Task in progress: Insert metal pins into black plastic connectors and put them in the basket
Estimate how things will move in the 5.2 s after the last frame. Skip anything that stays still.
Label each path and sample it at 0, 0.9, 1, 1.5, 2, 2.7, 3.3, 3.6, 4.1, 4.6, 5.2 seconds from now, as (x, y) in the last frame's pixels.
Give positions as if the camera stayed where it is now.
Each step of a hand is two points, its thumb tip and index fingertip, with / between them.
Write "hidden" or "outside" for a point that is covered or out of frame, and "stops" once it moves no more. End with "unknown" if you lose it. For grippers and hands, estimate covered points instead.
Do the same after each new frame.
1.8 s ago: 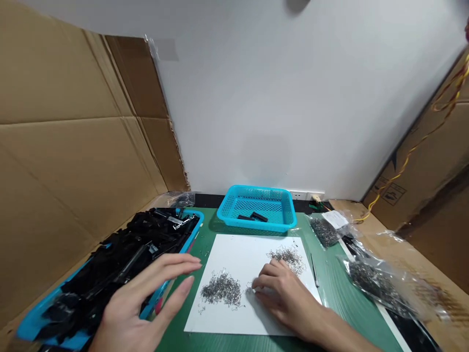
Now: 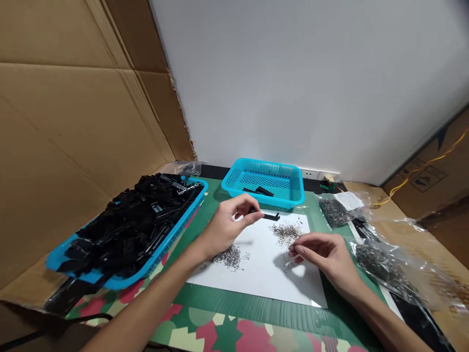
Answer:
black plastic connector: (265, 215) (281, 244) (281, 246) (282, 244) (290, 235) (294, 242) (292, 233) (295, 238) (299, 248) (299, 272) (296, 266)
thin metal pick tool: (315, 239) (315, 239) (315, 239) (315, 239) (315, 239) (315, 239) (315, 239) (315, 239) (315, 239) (320, 241) (306, 236)
left hand: (263, 212)/(258, 214) (282, 251)/(287, 249) (282, 251)/(286, 252) (283, 251)/(289, 248) (283, 253)/(288, 234) (284, 256)/(287, 246) (288, 251)/(284, 244) (288, 246)/(284, 244) (289, 254)/(289, 248) (291, 276)/(293, 277) (290, 272)/(289, 268)
right hand: (296, 249)/(294, 250) (289, 249)/(287, 251) (287, 250)/(285, 253) (290, 249)/(290, 254) (295, 254)/(289, 257) (295, 260)/(294, 267) (297, 253)/(292, 248) (306, 249)/(295, 249) (329, 228)/(326, 225) (320, 247)/(325, 254) (299, 245)/(306, 238)

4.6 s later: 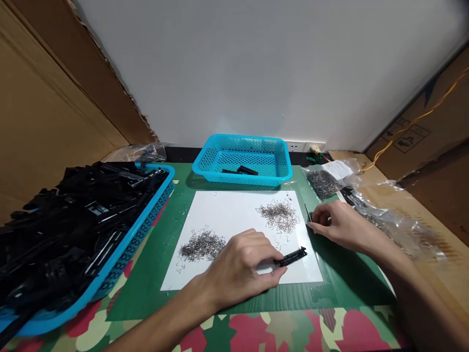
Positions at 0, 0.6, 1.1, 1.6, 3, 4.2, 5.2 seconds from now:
black plastic connector: (291, 257) (287, 251) (282, 253) (281, 254) (289, 235) (278, 222) (279, 241)
thin metal pick tool: (309, 218) (297, 218) (286, 233) (288, 231) (307, 210) stops
left hand: (282, 264)/(285, 264) (281, 259)/(280, 254) (282, 259)/(280, 258) (282, 259)/(280, 259) (276, 244)/(280, 235) (277, 244)/(283, 244) (280, 251)/(283, 242)
right hand: (309, 224)/(315, 230) (290, 230)/(296, 221) (285, 242)/(288, 240) (287, 240)/(290, 240) (310, 216)/(303, 197) (285, 239)/(285, 227) (302, 238)/(308, 245)

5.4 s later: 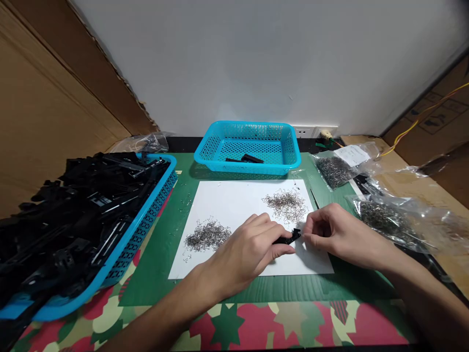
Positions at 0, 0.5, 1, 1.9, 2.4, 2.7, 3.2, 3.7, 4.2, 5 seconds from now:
black plastic connector: (288, 238) (288, 241) (285, 242) (291, 244) (288, 237) (288, 238) (289, 237) (274, 200) (241, 181) (213, 160)
thin metal pick tool: (315, 200) (315, 200) (315, 200) (321, 203) (309, 209) (309, 212) (311, 215) (316, 208) hidden hidden
left hand: (293, 249)/(291, 242) (298, 255)/(292, 244) (296, 251)/(291, 246) (296, 263)/(291, 249) (292, 255)/(290, 242) (291, 256)/(290, 246) (292, 251)/(289, 250) (257, 203)/(269, 199) (227, 182)/(239, 180) (206, 169)/(210, 169)
right hand: (308, 241)/(310, 248) (304, 233)/(307, 243) (299, 236)/(304, 250) (319, 207)/(326, 212) (303, 214)/(305, 222) (301, 218)/(306, 225) (302, 221)/(305, 228) (314, 209)/(303, 214) (251, 275)/(227, 257) (247, 275)/(219, 255)

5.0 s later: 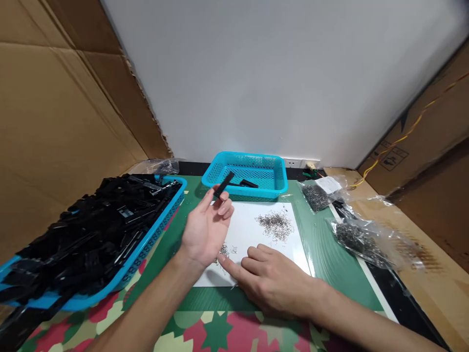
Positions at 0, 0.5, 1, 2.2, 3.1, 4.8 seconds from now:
black plastic connector: (224, 185) (227, 171) (236, 178) (235, 186) stops
thin metal pick tool: hidden (270, 275) (306, 209) (296, 215) stops
left hand: (218, 191)/(221, 191) (225, 173)/(222, 170) (239, 176)/(241, 177) (129, 218)/(127, 218) unknown
right hand: (242, 282)/(221, 262) (261, 263)/(270, 271) (310, 211)/(303, 207) (278, 245)/(278, 254) (287, 235)/(281, 232) (287, 234)/(287, 235)

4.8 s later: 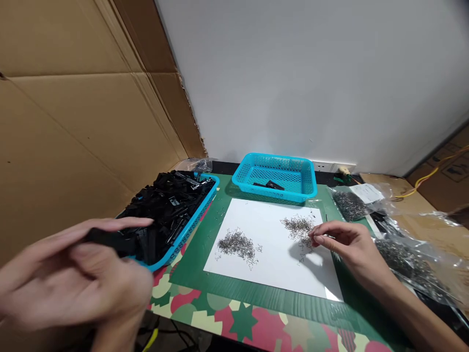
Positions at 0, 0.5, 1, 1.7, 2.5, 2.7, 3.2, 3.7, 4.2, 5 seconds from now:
black plastic connector: hidden (269, 206) (286, 196) (284, 248) (296, 253) (297, 252) (298, 248) (296, 252) (295, 251) (297, 248)
right hand: (315, 236)/(313, 237) (310, 239)/(310, 241) (310, 239)/(311, 239) (304, 241)/(302, 228) (307, 250)/(311, 244) (308, 251)/(312, 246) (308, 252)/(307, 253) (303, 249)/(298, 249) (327, 227)/(336, 236) (327, 220)/(328, 231)

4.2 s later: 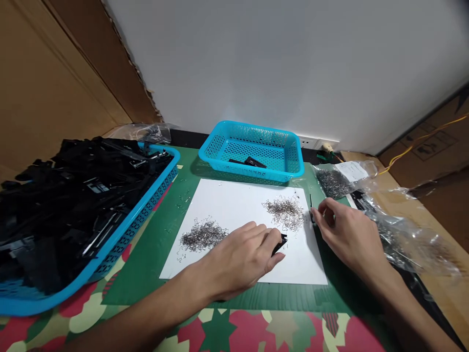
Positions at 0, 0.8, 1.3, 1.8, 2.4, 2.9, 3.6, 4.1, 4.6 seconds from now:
black plastic connector: (278, 243) (281, 239) (283, 237) (283, 236) (284, 234) (274, 225) (224, 172) (224, 178) (223, 176)
thin metal pick tool: (311, 207) (326, 204) (306, 220) (305, 223) (303, 223) (320, 207) (253, 237) (237, 236) (246, 231)
left hand: (284, 253)/(276, 250) (281, 248)/(275, 251) (280, 248)/(274, 250) (275, 249)/(273, 255) (278, 247)/(275, 254) (276, 233)/(279, 227) (232, 181)/(232, 176) (231, 187)/(234, 188) (231, 185)/(234, 187)
right hand: (312, 212)/(320, 221) (317, 206)/(316, 217) (291, 227)/(292, 236) (292, 228)/(292, 240) (292, 227)/(290, 237) (308, 214)/(308, 232) (251, 242)/(246, 243) (239, 245)/(229, 242) (248, 236)/(246, 244)

